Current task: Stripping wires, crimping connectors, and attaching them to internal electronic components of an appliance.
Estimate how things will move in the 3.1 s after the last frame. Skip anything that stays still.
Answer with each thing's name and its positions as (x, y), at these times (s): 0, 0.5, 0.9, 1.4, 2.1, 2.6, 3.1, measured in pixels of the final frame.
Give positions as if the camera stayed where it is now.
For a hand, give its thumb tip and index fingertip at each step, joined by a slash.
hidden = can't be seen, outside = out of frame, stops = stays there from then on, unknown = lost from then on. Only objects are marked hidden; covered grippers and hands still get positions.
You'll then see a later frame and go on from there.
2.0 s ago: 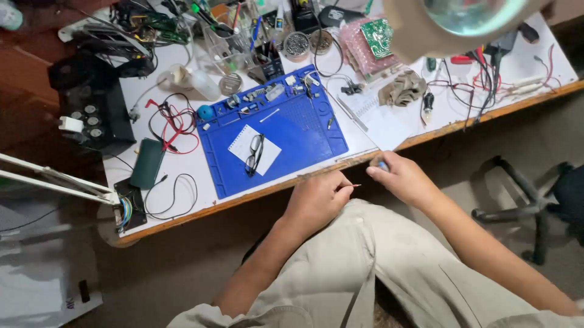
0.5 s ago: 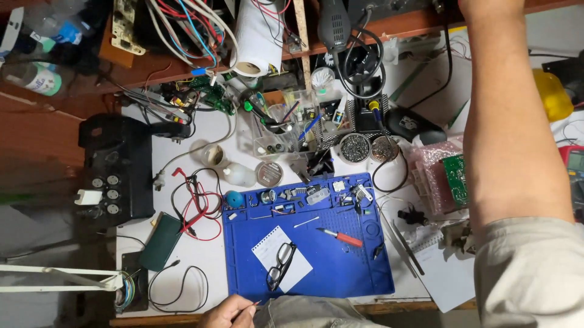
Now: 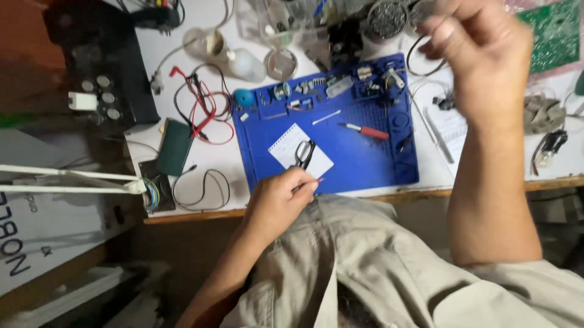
short white cable with stripped end: (315, 182) (346, 194) (359, 201) (349, 196) (324, 208) (320, 217) (355, 195)
left hand: (312, 187)/(312, 187) (341, 191)/(336, 200) (354, 203)/(353, 204) (343, 198)/(347, 199) (348, 197)/(351, 201) (348, 207)/(350, 210) (362, 187)/(362, 190)
right hand: (431, 23)/(437, 23) (355, 198)/(356, 188) (373, 198)/(377, 193) (369, 190)/(367, 195) (373, 190)/(374, 192) (375, 202)/(376, 198) (422, 220)/(427, 219)

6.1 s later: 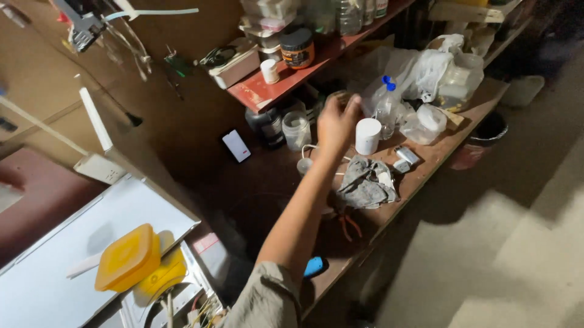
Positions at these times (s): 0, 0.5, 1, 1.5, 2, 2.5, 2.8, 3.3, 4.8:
clear plastic compartment box: (271, 13) (256, 22) (294, 93) (380, 251) outside outside outside outside outside
left hand: (356, 97)/(344, 95) (286, 6)/(272, 7) (296, 46)/(278, 29) (404, 297)/(379, 264) outside outside outside outside outside

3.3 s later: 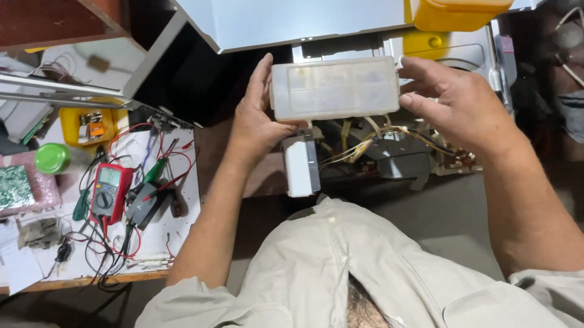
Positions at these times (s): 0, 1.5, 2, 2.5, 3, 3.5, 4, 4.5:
clear plastic compartment box: (335, 88) (322, 82) (351, 79) (351, 77) (352, 72) (355, 76) (372, 63) (371, 65)
left hand: (315, 125)/(269, 57) (323, 127)/(286, 62) (323, 128)/(290, 66) (316, 131)/(279, 72) (308, 134)/(272, 78) (316, 119)/(331, 121) (304, 124)/(315, 127) (309, 127)/(318, 129)

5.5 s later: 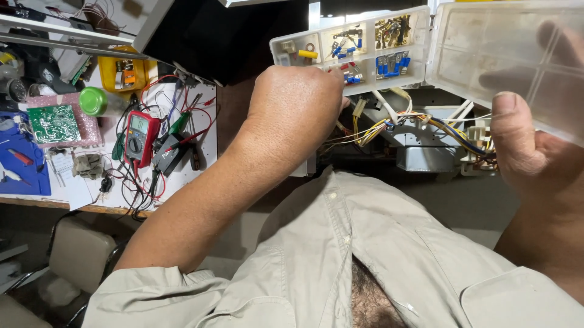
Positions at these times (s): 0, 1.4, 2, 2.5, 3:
left hand: (344, 103)/(322, 103) (342, 131)/(338, 105) (347, 124)/(344, 105) stops
right hand: (507, 96)/(550, 34) (511, 101)/(529, 168) (498, 103)/(549, 38) (495, 107)/(545, 48) (491, 111)/(540, 49)

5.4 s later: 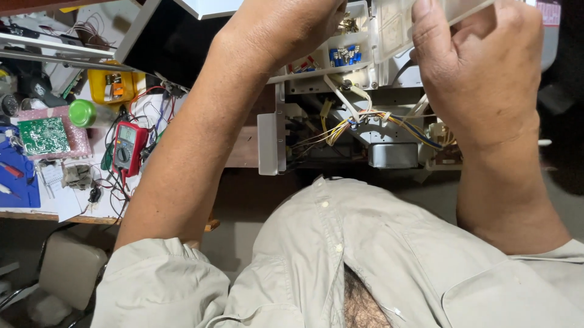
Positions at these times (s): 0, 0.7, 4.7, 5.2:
clear plastic compartment box: (336, 47) (324, 47) hidden hidden
left hand: (328, 10)/(315, 22) (325, 79)/(317, 70) unknown
right hand: outside/(468, 54) (438, 82)/(441, 54) unknown

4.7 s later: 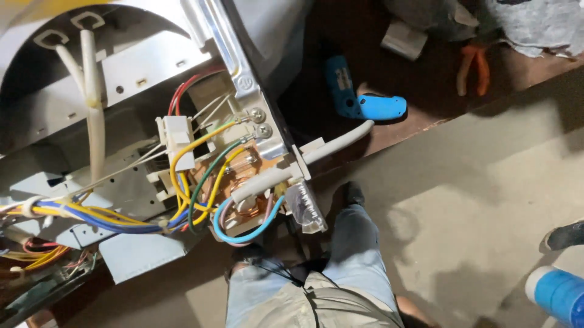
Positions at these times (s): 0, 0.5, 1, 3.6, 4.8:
orange-handled needle-nose pliers: (474, 60) (474, 60) hidden hidden (305, 261)
small metal crimp terminal: hidden hidden hidden (273, 209) (284, 217)

